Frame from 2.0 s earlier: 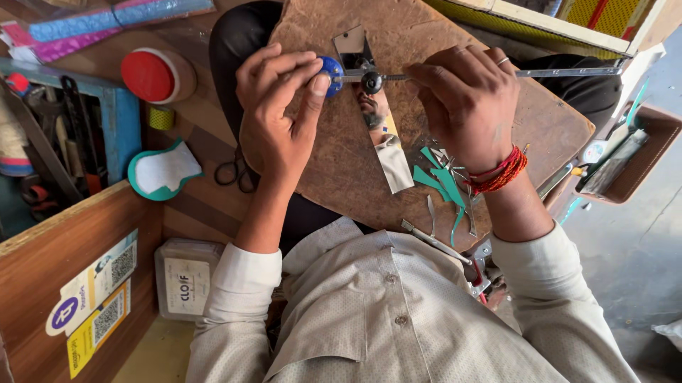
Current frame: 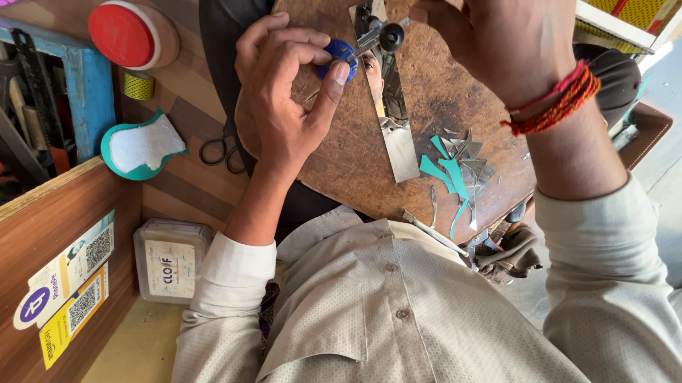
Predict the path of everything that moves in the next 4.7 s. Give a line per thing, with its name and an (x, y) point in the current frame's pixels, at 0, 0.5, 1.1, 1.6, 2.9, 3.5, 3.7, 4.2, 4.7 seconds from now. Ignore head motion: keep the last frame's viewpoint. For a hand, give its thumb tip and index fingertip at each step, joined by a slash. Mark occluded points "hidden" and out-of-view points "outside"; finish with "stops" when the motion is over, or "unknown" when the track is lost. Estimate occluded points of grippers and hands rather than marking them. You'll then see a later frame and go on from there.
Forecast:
circle glass cutter with blue suction base: (378, 34) (392, 92) (382, 120) (495, 96) (511, 98) stops
mirror glass piece: (384, 94) (384, 94) (384, 94) (342, 58) (448, 188) (449, 198) (447, 187) (437, 181) (424, 175)
left hand: (344, 66)/(324, 63) (345, 68)/(324, 65) (348, 82)/(323, 61) (314, 48)/(292, 3) (438, 175)/(433, 158) (431, 171)/(426, 165) (433, 164)/(427, 157) (437, 156)/(428, 152) (426, 170)/(415, 160)
right hand: (430, 10)/(438, 8) (407, 98)/(423, 106) (387, 140)/(395, 123) (493, 129)/(507, 124) (448, 163)/(457, 117) (448, 169)/(454, 127) (457, 161)/(472, 125) (456, 177)/(466, 151) (428, 198)/(441, 161)

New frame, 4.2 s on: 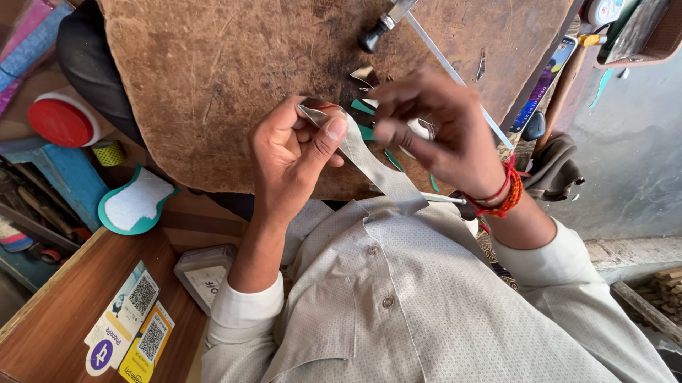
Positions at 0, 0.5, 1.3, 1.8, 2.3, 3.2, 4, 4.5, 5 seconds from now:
mirror glass piece: (354, 147) (345, 144) (328, 121) (328, 122) (256, 129) (267, 99) (240, 66) (240, 51) (227, 61)
pen-shaped metal glass cutter: (435, 198) (435, 198) (435, 198) (435, 198) (410, 203) (357, 171) (403, 145) (334, 85) (281, 57)
left hand: (338, 121)/(338, 117) (342, 138)/(333, 129) (340, 126)/(330, 121) (341, 124)/(336, 119) (280, 125)/(267, 115) (250, 106)/(265, 89) (224, 84)/(217, 73) (253, 84)/(242, 72) (229, 83)/(222, 71)
right hand: (378, 133)/(375, 100) (358, 166)/(357, 121) (381, 128)/(398, 102) (380, 130)/(379, 120) (391, 209)/(374, 188) (369, 232)/(357, 204) (357, 130)/(339, 108) (262, 69)/(250, 48) (208, 40)/(205, 23)

